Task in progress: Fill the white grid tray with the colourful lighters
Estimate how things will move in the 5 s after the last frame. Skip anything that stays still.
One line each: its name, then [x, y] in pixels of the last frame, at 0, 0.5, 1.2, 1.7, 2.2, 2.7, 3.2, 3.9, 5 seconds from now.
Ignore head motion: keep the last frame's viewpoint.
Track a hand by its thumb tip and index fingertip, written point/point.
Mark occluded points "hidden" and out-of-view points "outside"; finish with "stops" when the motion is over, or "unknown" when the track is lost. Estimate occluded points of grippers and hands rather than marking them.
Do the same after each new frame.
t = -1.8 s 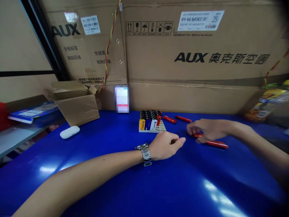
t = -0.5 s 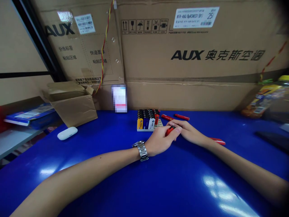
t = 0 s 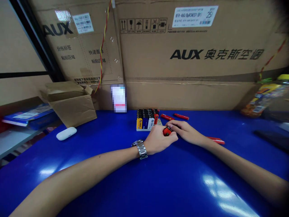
red lighter: [167, 131] [167, 132] [168, 132] [169, 132] [169, 131] [171, 116] [156, 120] stops
red lighter: [216, 140] [216, 140] [216, 140] [216, 140] [216, 140] [216, 140] [212, 140] [208, 140] [174, 120]
left hand: [176, 135]/[167, 139] [176, 134]/[166, 139] [176, 137]/[167, 140] [176, 136]/[168, 139] [176, 136]/[171, 139] [179, 140]/[174, 144] [184, 149]/[172, 152] [182, 147]/[174, 151] [181, 149]/[175, 153]
right hand: [168, 125]/[166, 129] [168, 126]/[166, 129] [167, 127]/[165, 129] [174, 120]/[170, 126] [172, 129]/[171, 126] [176, 110]/[177, 108] [160, 115]/[157, 116] [202, 138]/[198, 130] [174, 110]/[175, 123]

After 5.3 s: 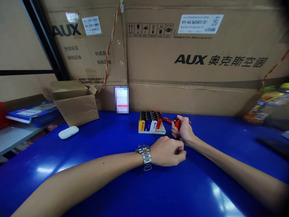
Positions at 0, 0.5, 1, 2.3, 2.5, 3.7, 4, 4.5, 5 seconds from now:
red lighter: [177, 124] [172, 123] [163, 125] [159, 125] stops
red lighter: [168, 121] [168, 121] hidden [169, 120] [170, 119] [178, 134] [171, 134] [169, 133] [171, 135]
left hand: [184, 153]/[177, 158] [184, 153]/[177, 157] [184, 153]/[176, 158] [184, 151]/[178, 155] [182, 144]/[176, 149] [179, 121]/[175, 137] [165, 123]/[168, 140] [161, 123]/[166, 138] [166, 123]/[170, 141]
right hand: [177, 114]/[178, 128] [171, 114]/[169, 124] [166, 124]/[165, 122] [171, 123]/[170, 122] [174, 121]/[171, 118] [178, 119]/[172, 120] [173, 123]/[168, 126] [171, 125]/[168, 128] [177, 123]/[169, 122]

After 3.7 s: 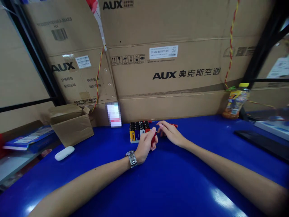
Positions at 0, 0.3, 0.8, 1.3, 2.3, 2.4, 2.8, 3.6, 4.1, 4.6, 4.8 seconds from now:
red lighter: [153, 137] [151, 139] [149, 138] [151, 139] [154, 126] [153, 125] [150, 124] stops
red lighter: [174, 125] [174, 125] [174, 125] [174, 125] [174, 125] [174, 125] [174, 125] [166, 127] [160, 129] [157, 138] [157, 137]
left hand: [156, 127]/[157, 141] [149, 130]/[152, 145] [146, 131]/[150, 143] [150, 130]/[153, 146] [155, 132]/[158, 143] [161, 137]/[160, 146] [161, 139]/[161, 147] [160, 138]/[160, 146] [159, 134]/[158, 139] stops
right hand: [159, 125]/[156, 126] [157, 129]/[155, 132] [156, 131]/[154, 135] [158, 129]/[153, 129] [156, 120]/[157, 121] [154, 120]/[156, 121] [149, 123]/[147, 123] [167, 127]/[167, 127] [163, 127]/[158, 126] [158, 131]/[155, 127] [158, 133]/[154, 129]

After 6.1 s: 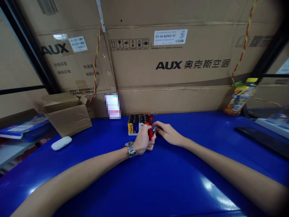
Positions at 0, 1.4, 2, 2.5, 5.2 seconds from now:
red lighter: [151, 133] [154, 133] [150, 119] stops
left hand: [149, 126]/[151, 138] [152, 123]/[157, 140] [165, 136]/[160, 147] [165, 136]/[160, 148] [166, 138]/[162, 149]
right hand: [157, 129]/[152, 129] [161, 127]/[158, 127] [151, 118]/[150, 118] [151, 119]/[149, 114] unknown

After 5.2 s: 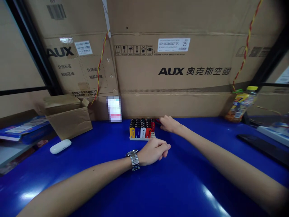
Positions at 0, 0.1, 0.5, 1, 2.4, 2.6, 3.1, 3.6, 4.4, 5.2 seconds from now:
red lighter: hidden [162, 121] [165, 128] [167, 127] [158, 129] [156, 126] [153, 129] stops
red lighter: hidden hidden hidden hidden hidden hidden hidden hidden [157, 123] [164, 122]

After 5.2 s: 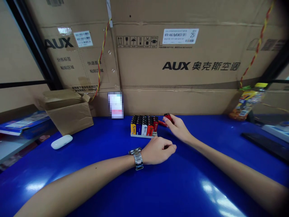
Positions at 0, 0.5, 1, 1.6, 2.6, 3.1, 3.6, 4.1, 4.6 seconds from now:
red lighter: [168, 119] [173, 123] [170, 125] [167, 122] [159, 127] [158, 129] stops
right hand: [164, 117]/[166, 122] [164, 121]/[171, 127] [162, 125]/[169, 130] [169, 114]/[161, 118] [159, 127]/[160, 126] [157, 131]/[159, 134] [159, 129]/[160, 123] [164, 124]/[164, 123] [170, 128]/[168, 126]

